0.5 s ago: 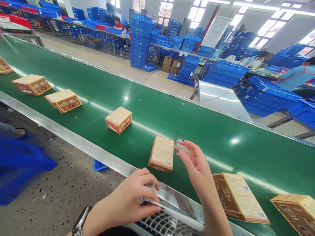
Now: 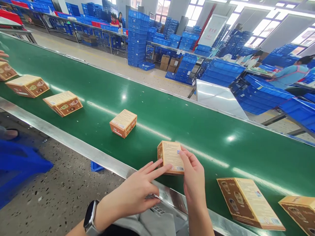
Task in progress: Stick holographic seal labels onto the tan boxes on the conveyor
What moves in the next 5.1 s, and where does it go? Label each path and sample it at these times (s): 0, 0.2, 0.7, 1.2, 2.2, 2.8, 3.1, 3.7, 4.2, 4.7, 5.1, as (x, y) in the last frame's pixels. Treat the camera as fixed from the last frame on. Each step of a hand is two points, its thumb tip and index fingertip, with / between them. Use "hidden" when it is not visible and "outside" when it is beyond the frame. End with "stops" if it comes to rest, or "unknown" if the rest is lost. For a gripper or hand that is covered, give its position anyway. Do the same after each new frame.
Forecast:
holographic label sheet: (157, 211) (158, 214) (177, 214) (171, 212) (169, 215) (159, 215) (165, 220) (177, 225) (168, 216) (159, 211) (143, 217)
tan box: (171, 157) (174, 160) (183, 163) (291, 216) stops
tan box: (124, 123) (124, 123) (124, 123) (124, 123) (163, 140) (169, 162) (176, 166) (188, 172) (293, 222) stops
left hand: (157, 200)/(156, 204) (161, 203)/(160, 208) (170, 207)/(169, 213) (164, 194)/(162, 200) (156, 199)/(155, 206) (156, 203)/(155, 207) (163, 209)/(161, 212) (174, 215)/(170, 219) (165, 186)/(157, 199) (161, 175)/(155, 187) (148, 189)/(145, 198)
right hand: (179, 150)/(178, 154) (183, 152)/(181, 155) (191, 155)/(195, 158) (196, 174)/(195, 167) (170, 137)/(174, 127) (183, 153)/(180, 157) (185, 158)/(183, 161) (195, 161)/(204, 162) (174, 188)/(171, 178) (168, 186)/(162, 186) (159, 139)/(165, 127)

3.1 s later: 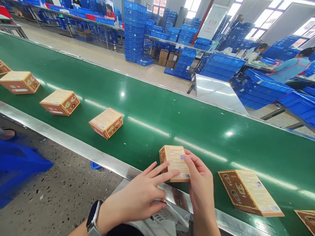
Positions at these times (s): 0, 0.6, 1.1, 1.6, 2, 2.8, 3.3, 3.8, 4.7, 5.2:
holographic label sheet: (165, 215) (176, 220) (167, 213) (159, 207) (143, 213) (152, 211) (158, 217) (166, 218) (155, 204) (144, 198)
tan box: (175, 163) (187, 168) (295, 217) stops
tan box: (106, 123) (106, 123) (106, 123) (106, 123) (106, 123) (157, 155) (168, 161) (305, 226) stops
tan box: (60, 102) (60, 102) (60, 102) (60, 102) (60, 102) (60, 102) (60, 102) (60, 102) (60, 102) (154, 141)
left hand: (163, 204)/(161, 208) (173, 211)/(170, 214) (164, 183)/(156, 195) (160, 172)/(154, 184) (147, 187)/(145, 195) (151, 190)/(153, 200) (161, 197)/(161, 205) (164, 196)/(165, 204) (160, 180)/(160, 182) (147, 177)/(150, 184)
right hand: (184, 154)/(182, 157) (194, 157)/(203, 157) (173, 184)/(170, 175) (168, 183)/(162, 183) (158, 136)/(164, 123) (169, 146)/(167, 151) (176, 151)/(177, 155) (195, 156)/(195, 153) (165, 177)/(159, 180) (164, 133)/(162, 135)

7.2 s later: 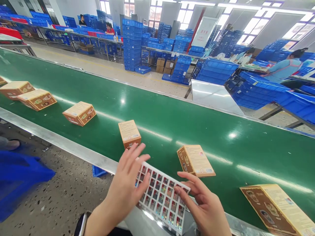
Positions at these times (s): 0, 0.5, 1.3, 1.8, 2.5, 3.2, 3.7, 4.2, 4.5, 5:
holographic label sheet: (160, 197) (159, 211) (152, 202) (155, 195) (162, 204) (168, 206) (154, 209) (139, 202) (151, 201) (154, 202)
tan box: (130, 134) (130, 134) (130, 134) (165, 147) (177, 153) (269, 193) stops
tan box: (80, 113) (80, 113) (80, 113) (80, 113) (80, 113) (80, 113) (80, 113) (80, 113) (152, 143) (157, 153)
left hand: (148, 171)/(151, 159) (163, 190)/(163, 193) (156, 180)/(154, 190) (160, 182)/(159, 186) (174, 190)/(171, 193) (174, 190)/(172, 195) (160, 187)/(162, 189) (146, 181)/(146, 186) (146, 190)/(148, 195) (150, 192)/(152, 200)
right hand: (176, 186)/(175, 177) (168, 192)/(166, 198) (173, 183)/(167, 185) (177, 141)/(176, 144) (183, 142)/(181, 145) (205, 148)/(208, 148) (171, 181)/(166, 182) (170, 152)/(169, 153) (154, 139)/(158, 124) (170, 147)/(169, 148)

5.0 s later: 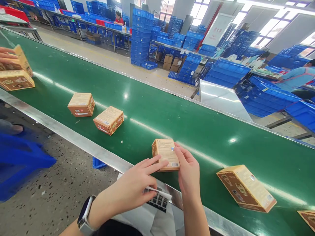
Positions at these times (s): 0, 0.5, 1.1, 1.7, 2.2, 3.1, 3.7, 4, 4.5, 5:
holographic label sheet: (154, 200) (164, 210) (167, 206) (153, 213) (148, 211) (157, 206) (165, 216) (175, 219) (162, 213) (155, 207)
tan box: (166, 154) (174, 160) (294, 221) stops
tan box: (109, 120) (109, 120) (109, 120) (109, 120) (109, 120) (165, 158) (176, 165) (183, 169) (278, 217) (278, 217)
left hand: (150, 190)/(152, 199) (161, 199)/(162, 207) (164, 197)/(166, 202) (158, 190)/(151, 202) (154, 198)/(150, 203) (157, 198)/(154, 201) (165, 213)/(161, 213) (172, 216)/(168, 216) (159, 198)/(158, 198) (155, 188)/(152, 197)
right hand: (175, 147)/(173, 148) (183, 152)/(182, 155) (188, 178)/(189, 171) (173, 193)/(168, 186) (170, 156)/(170, 151) (176, 150)/(173, 152) (183, 156)/(181, 158) (196, 157)/(204, 153) (179, 197)/(171, 188) (175, 187)/(168, 192)

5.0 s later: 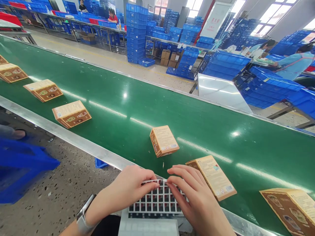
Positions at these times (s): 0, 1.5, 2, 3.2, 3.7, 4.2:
holographic label sheet: (155, 202) (174, 204) (161, 205) (133, 180) (151, 204) (155, 212)
tan box: (71, 113) (71, 113) (71, 113) (128, 138) (147, 145) (155, 151)
left hand: (156, 183)/(152, 192) (172, 193)/(170, 195) (164, 187)/(160, 190) (121, 161)/(122, 168) (142, 191)/(143, 197) (154, 202)/(152, 206)
right hand: (175, 182)/(167, 186) (204, 140)/(205, 141) (172, 185)/(172, 189) (192, 161)/(185, 156) (161, 137)/(158, 140) (164, 141)/(163, 143)

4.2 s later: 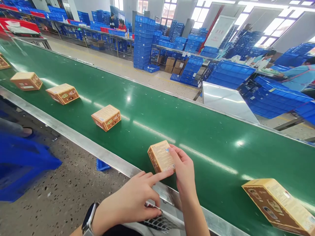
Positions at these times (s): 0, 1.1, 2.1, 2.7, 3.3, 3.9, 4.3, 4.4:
holographic label sheet: (157, 222) (160, 219) (150, 187) (159, 199) (164, 207) (172, 214) (163, 210) (165, 210)
tan box: (161, 157) (288, 220) stops
tan box: (106, 117) (106, 117) (106, 117) (106, 117) (165, 148) (177, 154) (189, 159) (189, 159)
left hand: (156, 211)/(154, 215) (165, 195)/(162, 203) (145, 169)/(144, 177) (150, 182)/(151, 188) (160, 189)/(160, 194) (169, 198)/(169, 203) (163, 188)/(163, 192) (162, 190)/(162, 191)
right hand: (169, 147)/(167, 149) (177, 196)/(170, 190) (184, 192)/(179, 194) (175, 139)/(171, 139) (169, 137)/(168, 141) (184, 138)/(186, 140) (171, 190)/(166, 182) (171, 188)/(165, 183)

